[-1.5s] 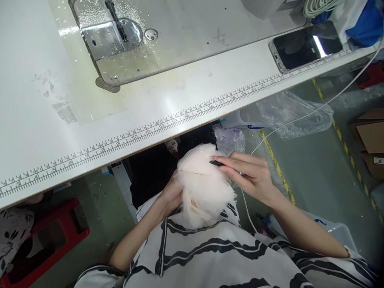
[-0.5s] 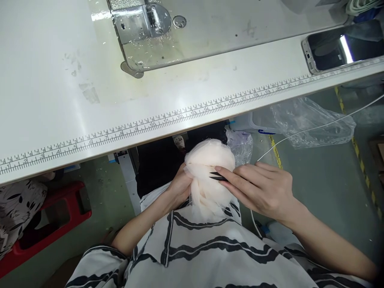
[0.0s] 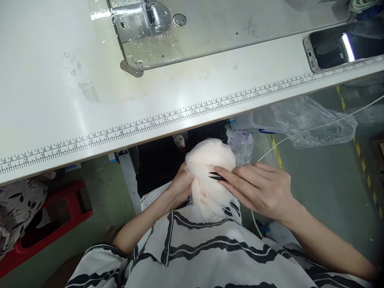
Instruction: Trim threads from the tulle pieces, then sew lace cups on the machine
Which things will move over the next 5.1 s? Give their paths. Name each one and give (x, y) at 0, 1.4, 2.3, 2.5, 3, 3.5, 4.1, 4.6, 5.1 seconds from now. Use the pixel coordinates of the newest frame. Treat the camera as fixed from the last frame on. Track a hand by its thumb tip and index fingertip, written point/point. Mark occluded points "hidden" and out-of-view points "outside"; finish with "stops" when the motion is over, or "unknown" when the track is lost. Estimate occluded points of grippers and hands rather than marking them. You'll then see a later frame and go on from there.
green-handled thread snips: (225, 178) (222, 183) (221, 177) (220, 176) (223, 176) (228, 182) (224, 181) (228, 182) (236, 180)
right hand: (223, 177)/(219, 168) (222, 179)/(217, 174) (224, 175)/(214, 169) (222, 175)/(213, 168) (225, 174)/(217, 170) (228, 179)/(221, 173) (226, 178)/(218, 172) (230, 178)/(221, 174) (236, 179)/(230, 175)

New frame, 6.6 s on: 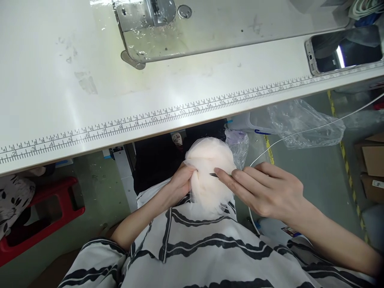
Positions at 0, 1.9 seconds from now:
green-handled thread snips: (224, 178) (253, 181)
right hand: (234, 172)/(220, 171) (249, 179)/(250, 169)

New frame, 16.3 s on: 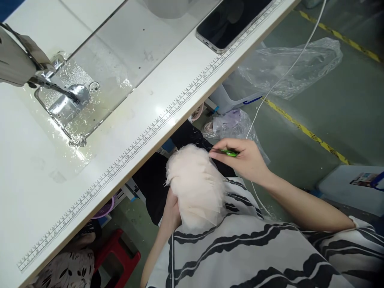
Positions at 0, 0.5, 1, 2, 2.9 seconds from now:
green-handled thread snips: (225, 152) (226, 169) (217, 167) (220, 169) (220, 169)
left hand: (191, 187)/(189, 176) (186, 186)/(188, 182) (182, 187)/(188, 185) (178, 187)/(186, 182) (181, 185)/(185, 181)
right hand: (210, 153)/(212, 154) (220, 171)/(208, 162) (209, 169)/(199, 160) (213, 170)/(211, 159) (213, 170)/(208, 161)

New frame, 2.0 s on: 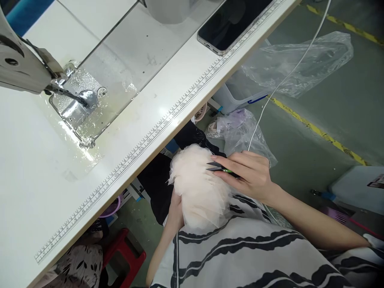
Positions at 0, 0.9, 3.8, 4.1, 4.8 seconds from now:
right hand: (216, 170)/(214, 159) (216, 170)/(211, 161) (217, 164)/(208, 159) (221, 174)/(218, 163) (216, 175)/(212, 167)

